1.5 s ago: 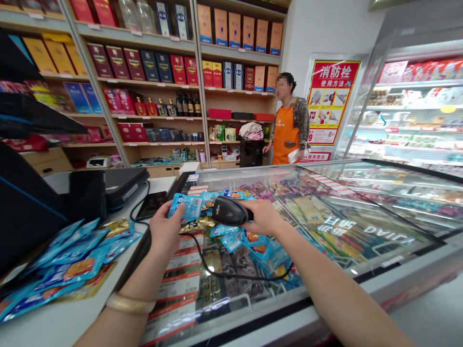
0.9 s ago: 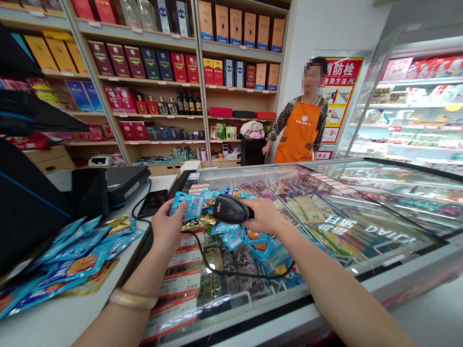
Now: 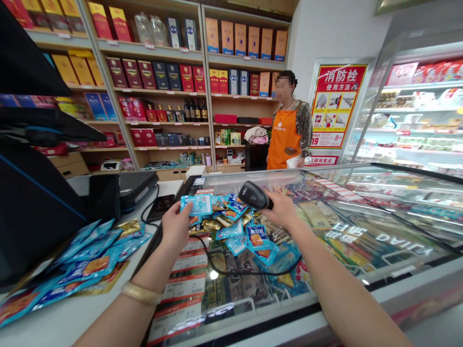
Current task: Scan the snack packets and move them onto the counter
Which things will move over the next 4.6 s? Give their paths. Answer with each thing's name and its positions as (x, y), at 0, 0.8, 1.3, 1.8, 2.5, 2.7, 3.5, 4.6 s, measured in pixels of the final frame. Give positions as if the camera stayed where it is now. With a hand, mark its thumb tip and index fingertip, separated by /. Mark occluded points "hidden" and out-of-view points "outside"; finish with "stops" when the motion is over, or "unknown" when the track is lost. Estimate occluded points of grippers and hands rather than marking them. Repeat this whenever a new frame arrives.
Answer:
black handheld barcode scanner: (254, 196) (268, 190) (263, 194) (259, 196) (247, 204) (240, 212) (238, 216) (271, 188)
blue snack packet: (197, 204) (208, 203) hidden hidden hidden hidden hidden hidden
gold snack packet: hidden hidden hidden hidden (170, 199) (197, 195) (202, 201) (228, 195)
left hand: (195, 201)/(192, 200) (204, 210)/(206, 200) (29, 271)/outside unknown
right hand: (260, 208)/(259, 201) (269, 201)/(273, 195) (266, 206)/(266, 197) (263, 209)/(264, 199) (253, 217)/(248, 209) (248, 223)/(245, 216) (248, 226)/(245, 220) (273, 200)/(275, 193)

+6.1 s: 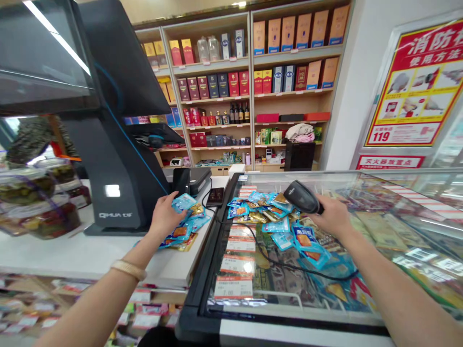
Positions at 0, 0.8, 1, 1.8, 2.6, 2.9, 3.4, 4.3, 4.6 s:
black handheld barcode scanner: (302, 198) (288, 208) (287, 209) (285, 210) (323, 188) (317, 191) (305, 197) (300, 198) (295, 201)
blue snack packet: (184, 203) (249, 201) (250, 202) (250, 203) (277, 199) (281, 199) (281, 199) hidden hidden
blue snack packet: hidden hidden hidden hidden (174, 213) (174, 213) (174, 212) (185, 202) (224, 195)
left hand: (186, 209)/(178, 193) (245, 210)/(241, 183) (246, 211)/(242, 184) (245, 212)/(242, 185) (277, 204)/(264, 179) (273, 206)/(265, 184) (173, 215)/(170, 203) (184, 210)/(179, 192) (221, 204)/(216, 183)
right hand: (308, 209)/(305, 198) (296, 220)/(292, 212) (296, 220)/(292, 214) (294, 221)/(291, 215) (323, 200)/(325, 194) (318, 202)/(322, 196) (309, 209)/(309, 199) (306, 210)/(302, 200) (303, 213)/(297, 203)

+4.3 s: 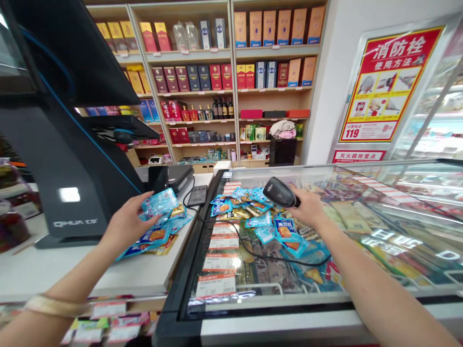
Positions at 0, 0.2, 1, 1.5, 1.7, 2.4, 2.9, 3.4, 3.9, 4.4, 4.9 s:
black handheld barcode scanner: (281, 193) (276, 196) (268, 206) (268, 205) (268, 205) (291, 184) (293, 184) (283, 190) (280, 193) (278, 192) (273, 195)
blue snack packet: (160, 203) (203, 194) (238, 198) (238, 198) (238, 199) (270, 192) (279, 200) (279, 200) hidden hidden hidden
blue snack packet: hidden hidden hidden hidden hidden hidden (158, 217) (158, 217) (156, 214) (149, 202) (234, 193)
left hand: (161, 213)/(154, 194) (202, 203)/(196, 181) (229, 208)/(234, 187) (229, 208)/(233, 187) (229, 208)/(232, 187) (261, 201)/(252, 182) (266, 208)/(262, 187) (163, 206)/(152, 201) (161, 212)/(150, 211) (158, 209)/(144, 202) (229, 196)/(217, 185)
right hand: (286, 204)/(283, 194) (283, 207)/(278, 197) (277, 216)/(271, 208) (276, 215)/(274, 210) (276, 215)/(274, 209) (294, 195)/(296, 191) (295, 196)/(298, 192) (289, 201)/(288, 193) (285, 204)/(283, 194) (284, 203)/(282, 193) (281, 207)/(275, 195)

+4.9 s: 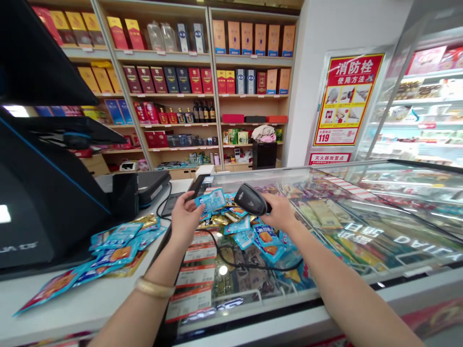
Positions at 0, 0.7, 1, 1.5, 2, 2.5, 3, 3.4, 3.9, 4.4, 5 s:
black handheld barcode scanner: (251, 200) (245, 210) (246, 210) (249, 203) (259, 197) (256, 199) (253, 201) (252, 201) (250, 199) (246, 207) (245, 208)
blue snack packet: (51, 290) (51, 290) (51, 290) (51, 290) (51, 290) (51, 290) (55, 292) (136, 242) (204, 199) (212, 205) (213, 205)
left hand: (206, 204)/(194, 192) (209, 206)/(202, 201) (209, 207)/(202, 202) (206, 206)/(199, 204) (213, 212)/(213, 205) (144, 238)/(144, 217) (50, 302)/(62, 285) unknown
right hand: (259, 212)/(254, 200) (255, 220)/(251, 212) (255, 220)/(251, 214) (256, 215)/(253, 205) (264, 208)/(262, 198) (262, 209)/(259, 199) (260, 212)/(255, 201) (259, 212)/(254, 200) (257, 211)/(253, 202) (253, 218)/(251, 210) (253, 220)/(251, 212)

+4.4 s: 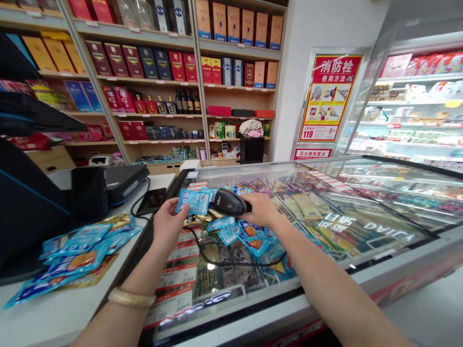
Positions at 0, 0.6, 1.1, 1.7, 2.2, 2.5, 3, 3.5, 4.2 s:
black handheld barcode scanner: (231, 202) (230, 203) (233, 198) (244, 191) (239, 195) (239, 196) (237, 197) (233, 201) (230, 204)
blue snack packet: (193, 201) (195, 201) (195, 201) (206, 197) (206, 197) (206, 197) hidden hidden hidden
blue snack packet: (84, 238) (84, 238) (84, 238) (84, 238) (84, 239) (85, 240) (138, 204) (196, 198) (198, 200)
left hand: (191, 204)/(184, 201) (192, 205)/(185, 201) (192, 205)/(184, 201) (194, 209)/(195, 196) (102, 243)/(70, 241) (95, 247)/(66, 249) (134, 218)/(124, 196) (187, 209)/(191, 188) (188, 212)/(195, 187)
right hand: (238, 214)/(236, 205) (238, 216)/(236, 208) (241, 210)/(238, 201) (248, 202)/(246, 194) (245, 206)/(241, 196) (244, 207)/(241, 199) (244, 208)/(240, 198) (239, 212)/(236, 203) (238, 216)/(235, 207)

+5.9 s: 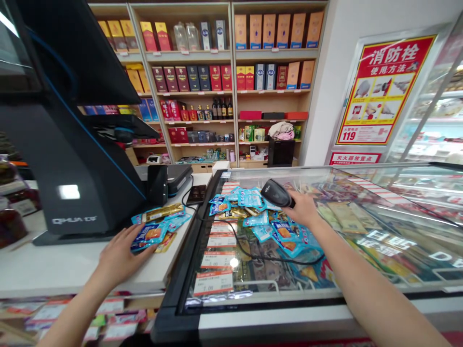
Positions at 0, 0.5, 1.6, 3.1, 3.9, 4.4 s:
black handheld barcode scanner: (276, 194) (274, 196) (265, 200) (284, 185) (293, 185) (287, 189)
blue snack packet: (150, 234) (154, 236) (233, 203) (243, 203) hidden hidden
left hand: (152, 241)/(146, 225) (152, 244)/(151, 234) (233, 206)/(226, 193) (243, 200)/(235, 191) (219, 218)/(219, 206) (137, 252)/(139, 245)
right hand: (281, 204)/(278, 195) (280, 206)/(277, 199) (273, 212)/(268, 202) (288, 198)/(288, 190) (294, 195)/(298, 190) (290, 200)/(292, 193)

